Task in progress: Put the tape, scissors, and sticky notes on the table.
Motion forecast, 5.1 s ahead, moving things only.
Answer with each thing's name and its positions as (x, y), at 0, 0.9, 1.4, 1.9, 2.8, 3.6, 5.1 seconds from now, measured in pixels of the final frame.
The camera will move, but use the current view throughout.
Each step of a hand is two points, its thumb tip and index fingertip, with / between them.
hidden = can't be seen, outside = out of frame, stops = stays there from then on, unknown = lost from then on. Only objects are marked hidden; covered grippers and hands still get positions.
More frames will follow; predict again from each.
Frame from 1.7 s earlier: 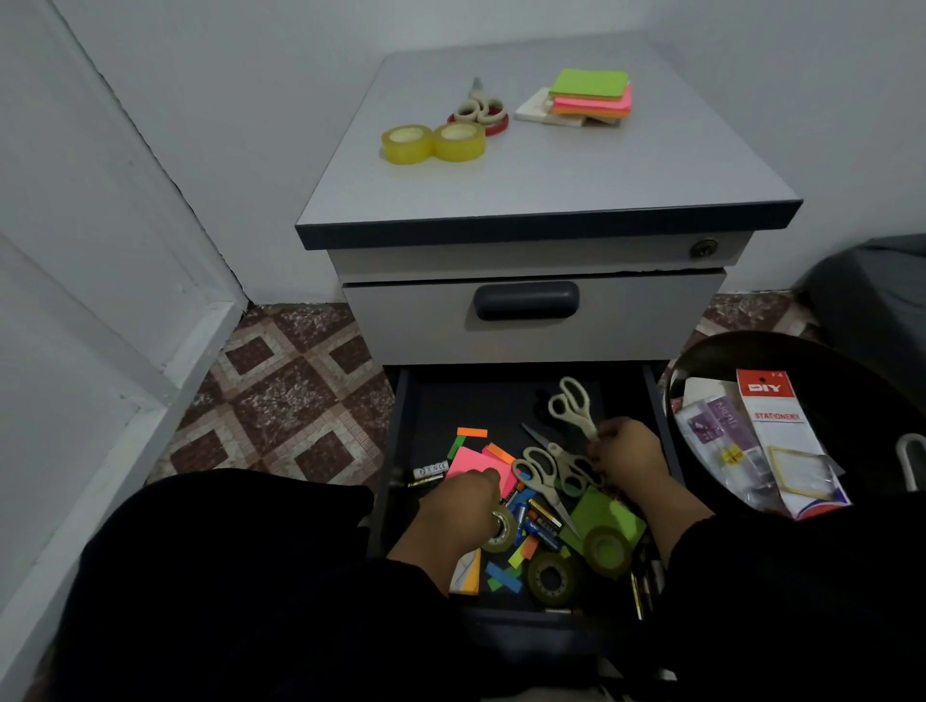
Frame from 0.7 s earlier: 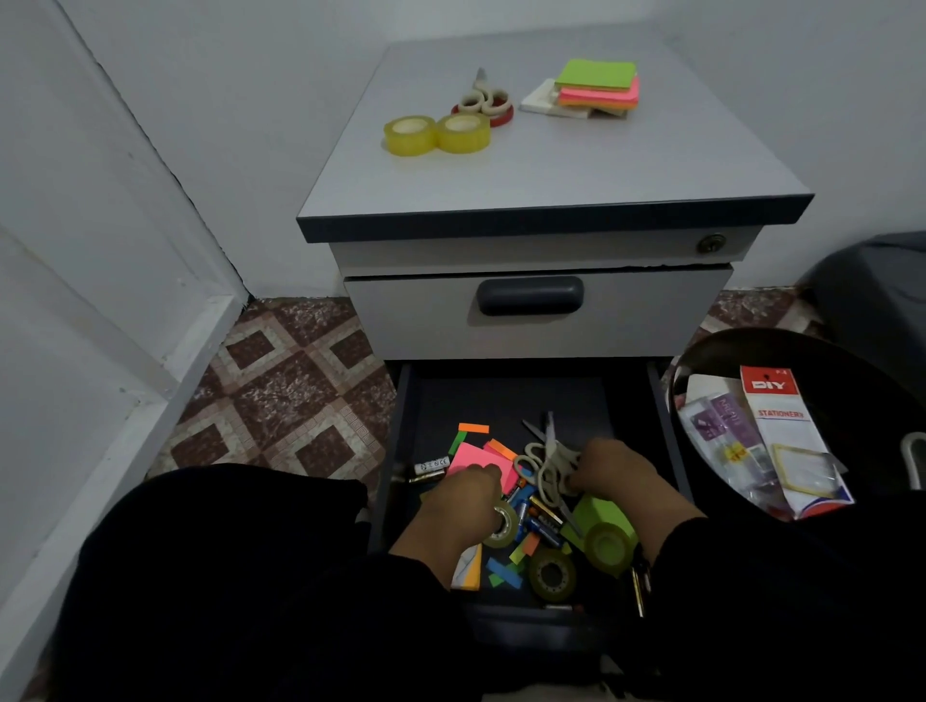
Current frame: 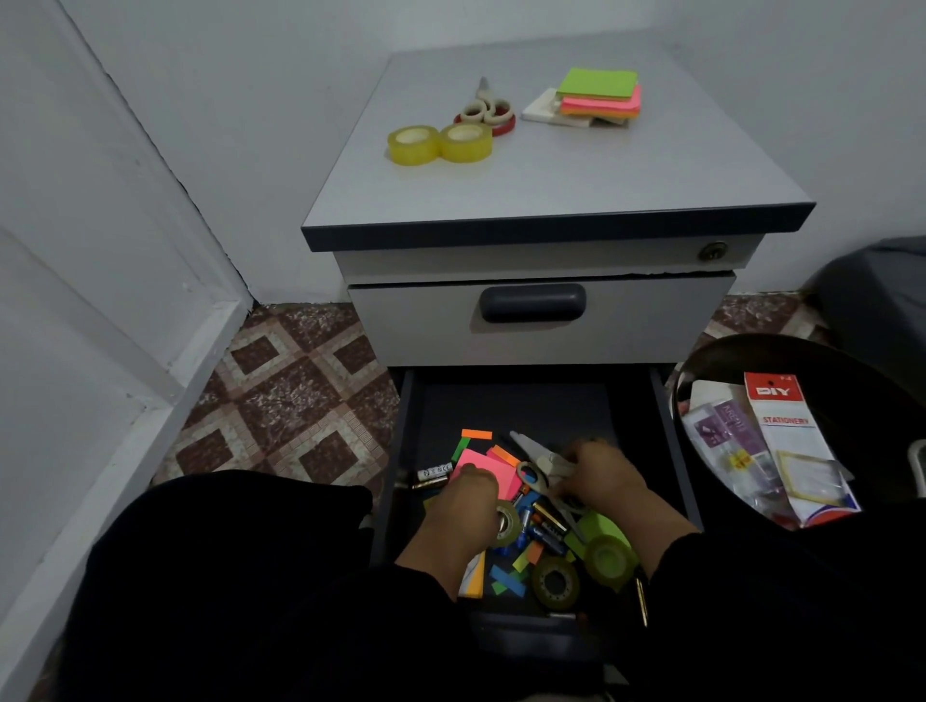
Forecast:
white-handled scissors: (557, 469) (576, 346) (586, 124) (525, 65) (441, 106) (458, 104) (458, 104)
white-handled scissors: (547, 460) (562, 337) (572, 97) (516, 45) (436, 111) stops
yellow tape roll: (503, 525) (474, 350) (462, 192) (461, 167) stops
yellow tape roll: hidden (456, 303) (468, 136) (415, 142) (417, 148) (418, 154) (406, 163)
left hand: (485, 504)/(485, 488) (454, 330)/(456, 296) (446, 164)/(461, 151) (399, 131)/(398, 117) (403, 134)/(401, 124) (387, 128)/(409, 124) (395, 201)/(404, 196)
right hand: (552, 487)/(562, 457) (571, 362)/(569, 332) (570, 118)/(570, 118) (509, 43)/(520, 52) (457, 59)/(468, 75) (546, 107)/(535, 121) (554, 235)/(543, 239)

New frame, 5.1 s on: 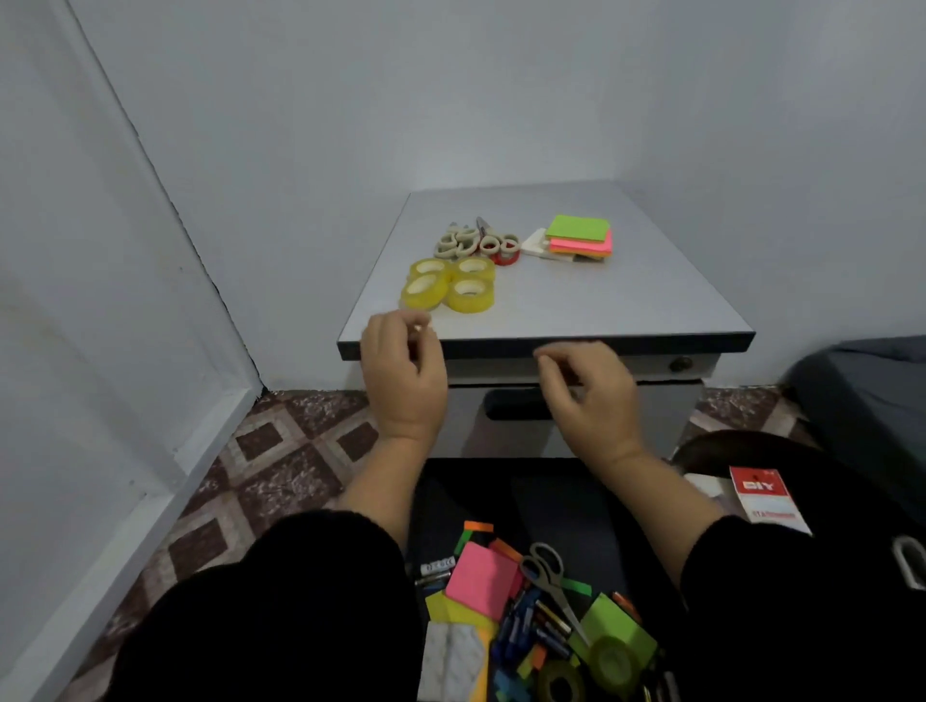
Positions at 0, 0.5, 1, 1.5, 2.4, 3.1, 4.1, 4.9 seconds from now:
white-handled scissors: (551, 582) (551, 582) (551, 582) (551, 582) (551, 582) (568, 431) (500, 216) (497, 225)
yellow tape roll: (560, 683) (560, 683) (560, 683) (560, 683) (551, 683) (499, 464) (454, 275) (456, 275)
yellow tape roll: (613, 664) (613, 664) (613, 664) (613, 664) (579, 684) (501, 409) (438, 225) (428, 261)
green sticky note pad: (613, 630) (613, 630) (613, 630) (592, 639) (602, 662) (608, 624) stops
left hand: (419, 326)/(426, 321) (461, 569)/(461, 547) (487, 636)/(458, 598) (500, 579)/(478, 574) (557, 674)/(563, 657) (484, 448)/(493, 406) (432, 263)/(438, 228) (451, 265)/(452, 249)
right hand: (548, 355)/(538, 356) (595, 579)/(601, 596) (574, 627)/(584, 625) (608, 648)/(610, 615) (576, 600)/(582, 611) (583, 492)/(583, 504) (513, 233)/(501, 238) (547, 252)/(540, 258)

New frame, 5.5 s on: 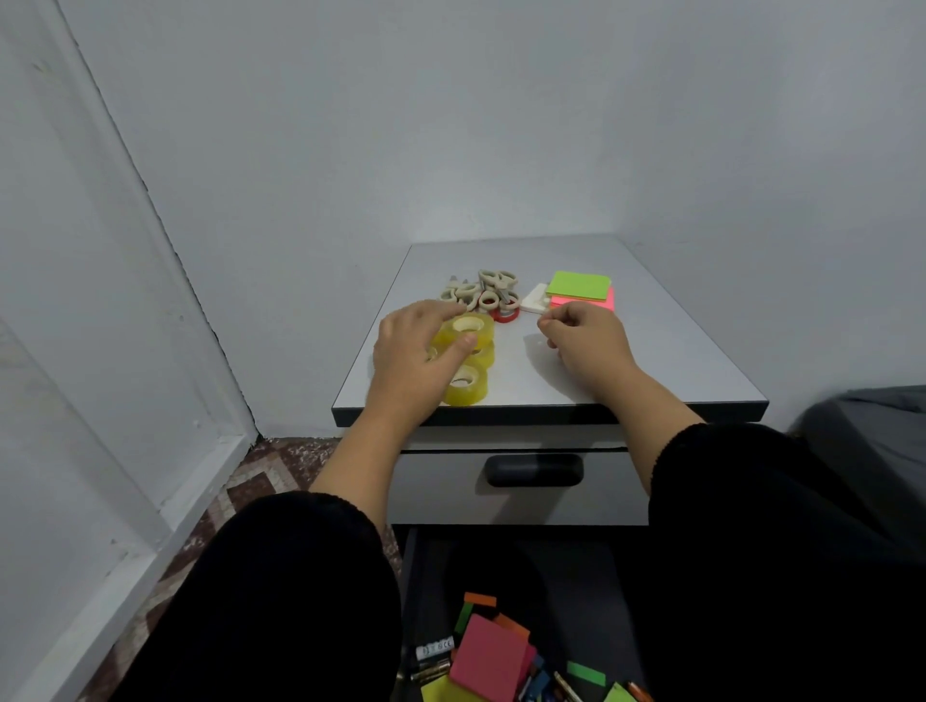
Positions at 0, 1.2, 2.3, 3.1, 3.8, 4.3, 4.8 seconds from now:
yellow tape roll: (467, 334) hidden hidden (446, 325) stops
green sticky note pad: (619, 695) (619, 695) (619, 695) (619, 695) outside outside (584, 700)
orange sticky note pad with white backing: outside outside outside outside outside (480, 697) outside
left hand: (472, 332)/(470, 309) (504, 335)/(491, 313) (494, 300)/(478, 291) (491, 544)/(482, 563) outside/(439, 669) (449, 654)/(454, 652) outside/(484, 664)
right hand: (546, 317)/(539, 324) (548, 316)/(542, 325) (547, 321)/(541, 329) (573, 559)/(566, 570) outside/(632, 692) (600, 684)/(602, 681) (589, 673)/(583, 664)

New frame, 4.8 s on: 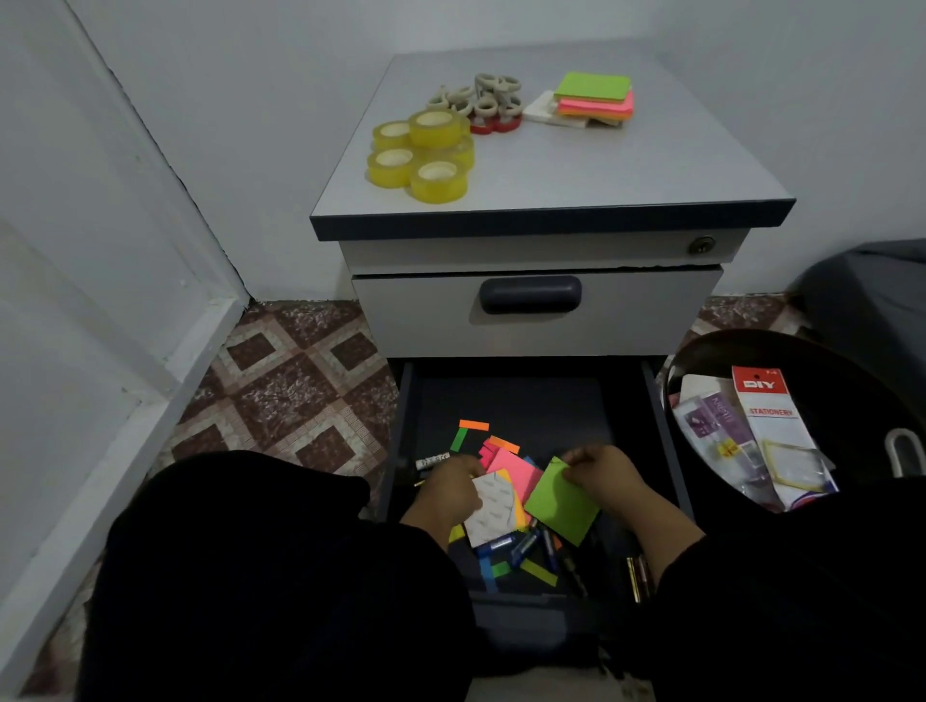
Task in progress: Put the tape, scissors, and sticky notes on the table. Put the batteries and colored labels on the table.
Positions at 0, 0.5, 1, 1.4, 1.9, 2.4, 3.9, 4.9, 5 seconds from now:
green sticky note pad: (563, 501) (549, 512) (550, 525) (549, 467) (628, 273) (608, 71) (611, 86) (602, 88) (602, 88)
pink sticky note pad: (514, 475) (511, 491) (521, 486) (530, 447) (598, 223) (598, 64) (611, 90) (599, 101) (599, 101)
orange sticky note pad with white backing: (493, 507) (478, 514) (483, 508) (478, 445) (507, 257) (499, 207) (585, 54) (584, 62) (584, 62)
yellow sticky note pad: (457, 531) (454, 547) (459, 540) (476, 484) (513, 291) (511, 224) (609, 64) (598, 78) (598, 78)
left hand: (467, 498)/(477, 473) (452, 492)/(446, 473) (467, 492)/(455, 472) (452, 426)/(451, 431) (454, 285)/(482, 270) (450, 245)/(470, 224) (577, 95)/(557, 70) (592, 193)/(615, 143) (577, 241)/(609, 192)
right hand: (570, 475)/(565, 469) (536, 489)/(532, 456) (536, 494)/(537, 469) (553, 444)/(553, 453) (650, 258)/(647, 217) (634, 42)/(632, 64) (611, 93)/(633, 84) (617, 164)/(637, 87) (614, 210)/(622, 134)

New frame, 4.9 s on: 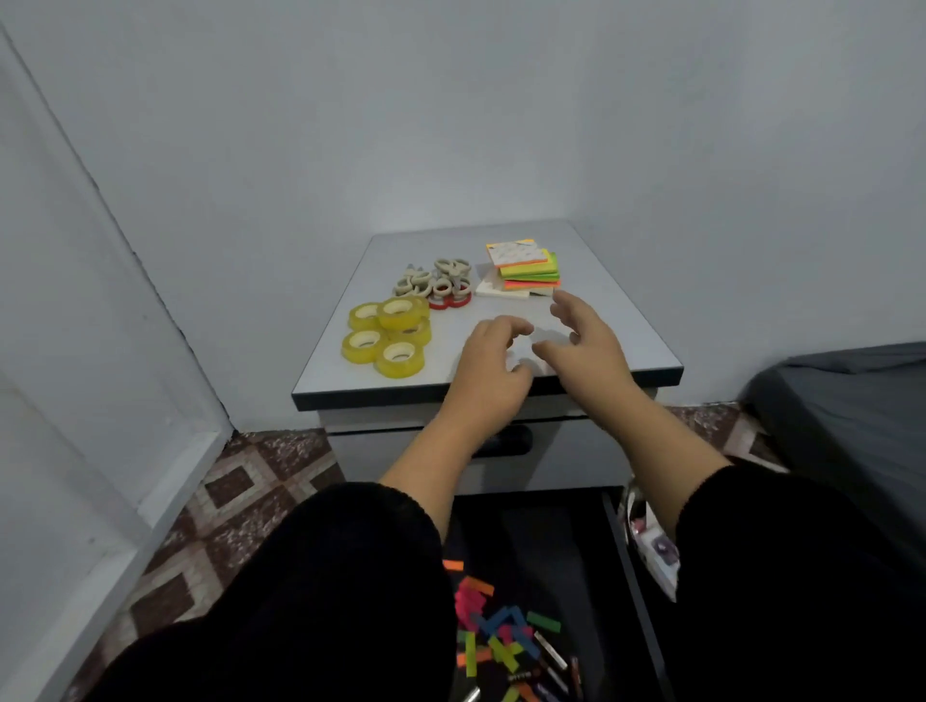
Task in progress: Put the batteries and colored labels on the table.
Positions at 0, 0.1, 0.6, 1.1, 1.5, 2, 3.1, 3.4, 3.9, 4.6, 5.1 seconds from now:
blue and silver batteries: hidden outside outside outside outside (482, 698) (452, 352) (463, 349) (479, 345) (463, 333) (437, 305)
copper and white batteries: hidden outside outside hidden hidden hidden (486, 353) (492, 347) (505, 333) (496, 324) (473, 311)
left hand: (522, 368)/(535, 331) (512, 409)/(531, 372) (452, 676)/(447, 645) outside/(459, 680) outside/(459, 694) outside/(459, 689) (451, 363)/(448, 379) (453, 350)/(456, 350) (471, 340)/(456, 333) (450, 342)/(451, 339) (448, 329)/(446, 310)
right hand: (539, 345)/(547, 289) (539, 384)/(537, 328) (570, 658)/(579, 656) outside/(582, 686) outside/(581, 681) outside/(579, 676) (490, 348)/(500, 316) (498, 356)/(501, 325) (492, 351)/(515, 306) (504, 333)/(501, 309) (478, 323)/(474, 307)

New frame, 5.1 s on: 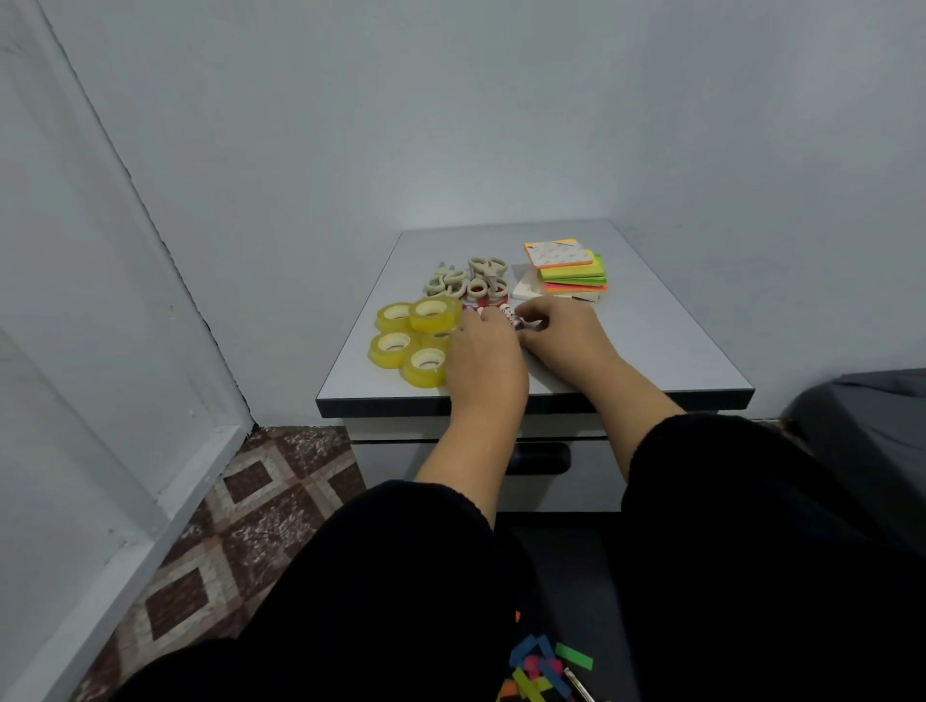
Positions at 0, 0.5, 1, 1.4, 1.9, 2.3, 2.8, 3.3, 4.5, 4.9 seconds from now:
black and gold battery: (579, 685) (579, 685) (579, 685) (579, 685) (579, 685) (579, 685) (579, 685) (579, 685) (583, 701) (560, 594)
left hand: (486, 335)/(484, 314) (490, 335)/(492, 329) (484, 338)/(486, 333) (484, 332)/(484, 331) (486, 327)/(488, 329) (515, 338)/(517, 341) (460, 577)/(465, 564) (437, 666)/(438, 653) outside (527, 635)/(521, 644)
right hand: (518, 329)/(513, 312) (516, 333)/(502, 319) (515, 330)/(502, 312) (515, 330)/(500, 313) (516, 325)/(512, 309) (531, 321)/(526, 328) (551, 591)/(552, 588) (570, 688)/(587, 697) outside (553, 610)/(551, 610)

